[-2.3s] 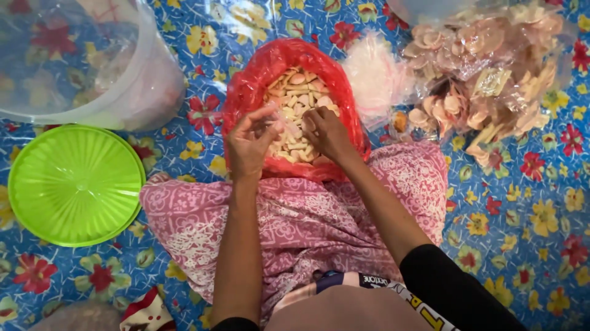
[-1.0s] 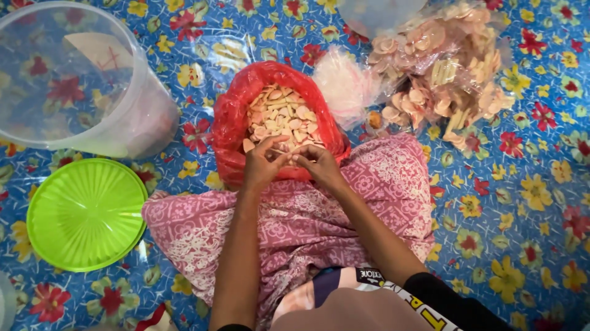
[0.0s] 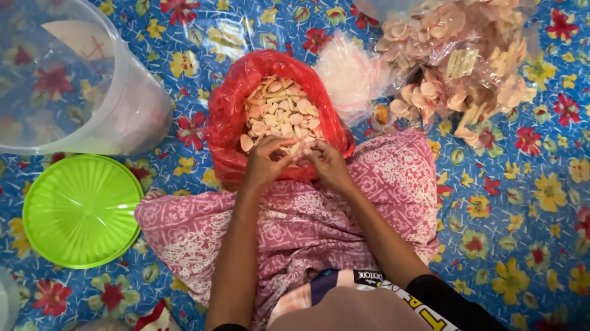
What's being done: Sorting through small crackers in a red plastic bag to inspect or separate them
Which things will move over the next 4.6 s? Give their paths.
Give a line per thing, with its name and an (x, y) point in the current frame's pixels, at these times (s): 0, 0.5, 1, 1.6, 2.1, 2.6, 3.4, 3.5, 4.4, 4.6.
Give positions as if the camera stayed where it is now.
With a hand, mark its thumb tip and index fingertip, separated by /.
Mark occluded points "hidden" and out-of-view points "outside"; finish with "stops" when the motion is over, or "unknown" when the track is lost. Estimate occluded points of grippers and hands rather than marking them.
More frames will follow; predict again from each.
small clear plastic bag with round crackers: (295, 149) (292, 146) (275, 139) (267, 144) (270, 145) (286, 145) (290, 147) (291, 147) (277, 139) (277, 137)
left hand: (295, 158)/(294, 140) (295, 154)/(294, 136) (274, 139)/(271, 133) (266, 142)/(261, 136) (268, 143)/(264, 138) (279, 147)/(279, 140) (290, 151)/(288, 137) (290, 154)/(289, 138) (272, 143)/(268, 131) (272, 141)/(268, 130)
right hand: (301, 155)/(300, 152) (299, 149)/(290, 145) (308, 140)/(306, 131) (289, 141)/(289, 134) (290, 142)/(291, 136) (309, 135)/(307, 126) (298, 145)/(299, 140) (299, 146)/(300, 143) (317, 151)/(314, 142) (315, 143)/(312, 132)

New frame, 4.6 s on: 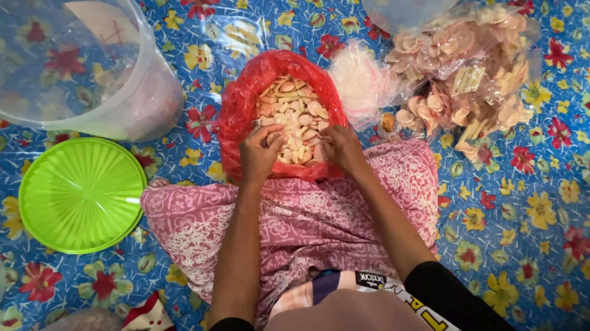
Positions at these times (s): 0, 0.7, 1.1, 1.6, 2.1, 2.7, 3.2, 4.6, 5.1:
small clear plastic bag with round crackers: (290, 133) (284, 130) (288, 128) (295, 138) (298, 142) (300, 144) (299, 143) (298, 145) (294, 139)
round pink cracker: hidden hidden (309, 121) (312, 134) (310, 138) (306, 138) (303, 139) hidden hidden
left hand: (285, 137)/(282, 125) (284, 133)/(281, 121) (288, 135)/(285, 124) (288, 143)/(286, 131) (292, 148)/(290, 135) (298, 146)/(297, 130) (301, 147)/(299, 128) (304, 156)/(302, 134) (289, 142)/(291, 128)
right hand: (323, 144)/(321, 133) (316, 109)/(311, 107) (317, 124)/(317, 113) (317, 135)/(320, 127) (317, 138)/(320, 130) (310, 140)/(312, 132) (308, 143)/(312, 135) (311, 147)/(311, 143) (309, 132)/(313, 127)

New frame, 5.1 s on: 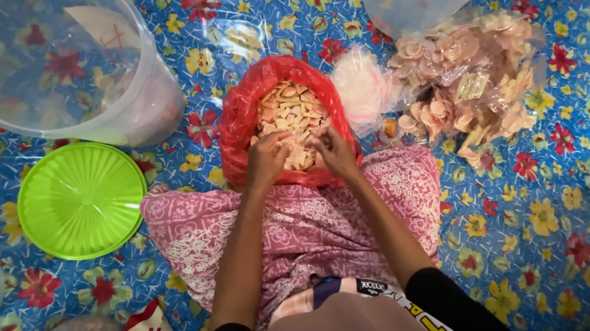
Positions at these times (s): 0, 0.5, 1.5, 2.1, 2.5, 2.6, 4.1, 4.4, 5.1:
small clear plastic bag with round crackers: (295, 147) (285, 140) (301, 154) (300, 155) (301, 152) (301, 152) (304, 161) (303, 162) (310, 160)
left hand: (290, 150)/(292, 136) (288, 144)/(285, 130) (298, 159)/(295, 139) (304, 163)/(301, 143) (307, 166)/(307, 140) (309, 164)/(307, 136) (307, 160)/(306, 154) (306, 163)/(302, 162) (304, 154)/(302, 159)
right hand: (311, 140)/(314, 134) (304, 126)/(304, 120) (318, 151)/(325, 141) (313, 153)/(316, 145) (314, 148)/(315, 146) (308, 150)/(314, 145) (309, 161)/(311, 156) (309, 167)/(315, 167) (320, 166)/(324, 167)

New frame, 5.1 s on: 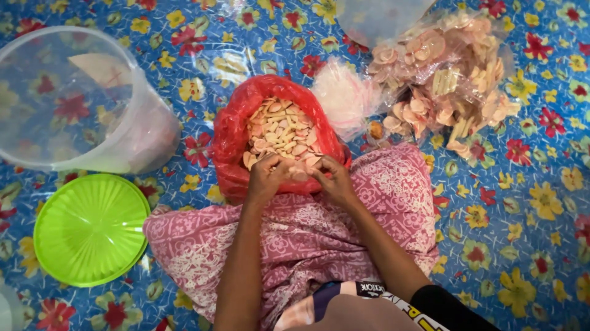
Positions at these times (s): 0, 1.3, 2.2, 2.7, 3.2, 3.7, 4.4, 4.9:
small clear plastic bag with round crackers: (298, 168) (466, 113) hidden hidden hidden hidden hidden hidden
small clear plastic bag for stick crackers: hidden hidden hidden (343, 101) (340, 109) (288, 147) (288, 141) (298, 149)
empty clear plastic bag: hidden hidden hidden hidden (339, 105) (291, 143) (292, 138) (303, 144)
left hand: (291, 163)/(290, 168) (269, 148)/(271, 145) (272, 153)/(272, 152) (273, 148)/(273, 147) (288, 153)/(282, 145) (286, 162)/(284, 158) (275, 157)/(275, 154) (284, 159)/(285, 156)
right hand: (308, 172)/(312, 174) (452, 117)/(458, 109) (334, 123)/(339, 111) (332, 122)/(338, 121) (348, 126)/(349, 123) (312, 156)/(312, 154) (328, 139)/(327, 133) (322, 151)/(322, 152)

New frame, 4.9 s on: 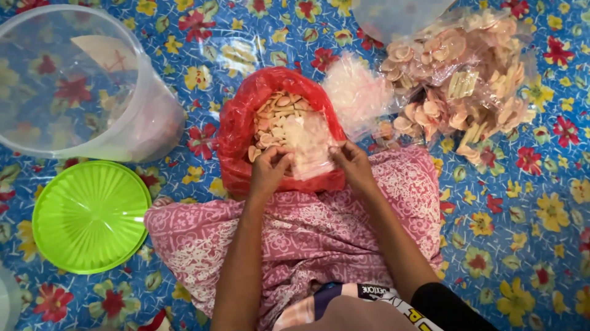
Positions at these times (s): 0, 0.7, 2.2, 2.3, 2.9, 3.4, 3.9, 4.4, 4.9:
small clear plastic bag for stick crackers: (306, 147) (297, 144) (302, 164) (303, 165) (308, 163) (304, 162) (306, 160) (306, 158) (265, 141)
empty clear plastic bag: (312, 143) (364, 105) hidden hidden hidden hidden hidden hidden hidden
left hand: (291, 157)/(293, 153) (295, 156)/(296, 153) (283, 160)/(275, 146) (286, 160)/(283, 158) (301, 167)/(301, 163) (306, 170)/(299, 172) (300, 166)/(298, 152) (304, 171)/(299, 154) (263, 149)/(257, 144)
right hand: (331, 151)/(331, 151) (365, 151)/(375, 121) (324, 176)/(326, 174) (323, 177)/(325, 174) (303, 173)/(309, 172) (311, 166)/(306, 165) (317, 171)/(318, 164) (311, 167)/(305, 160) (304, 160)/(301, 153)

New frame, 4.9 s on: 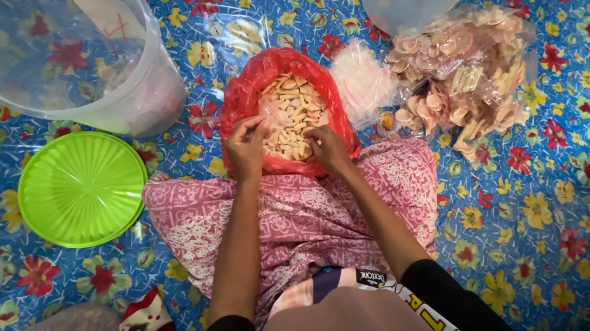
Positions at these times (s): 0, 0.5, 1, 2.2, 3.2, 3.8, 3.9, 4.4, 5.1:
small clear plastic bag for stick crackers: (274, 116) (272, 111) (277, 108) (301, 135) (305, 134) (308, 129) (307, 128) (257, 101) (256, 111)
pale stick cracker: hidden hidden hidden (313, 134) (301, 135) hidden hidden hidden hidden
left hand: (272, 124)/(265, 119) (271, 118)/(266, 114) (273, 112)/(268, 108) (293, 133)/(292, 128) (307, 140)/(306, 124) (305, 137)/(306, 127) (307, 137)/(307, 126) (262, 114)/(257, 105) (262, 119)/(258, 113)
right hand: (308, 142)/(305, 135) (303, 111)/(298, 102) (291, 108)/(289, 92) (322, 135)/(318, 127) (312, 138)/(312, 129) (315, 133)/(318, 130) (315, 130)/(317, 127) (312, 113)/(309, 106) (294, 118)/(291, 109)

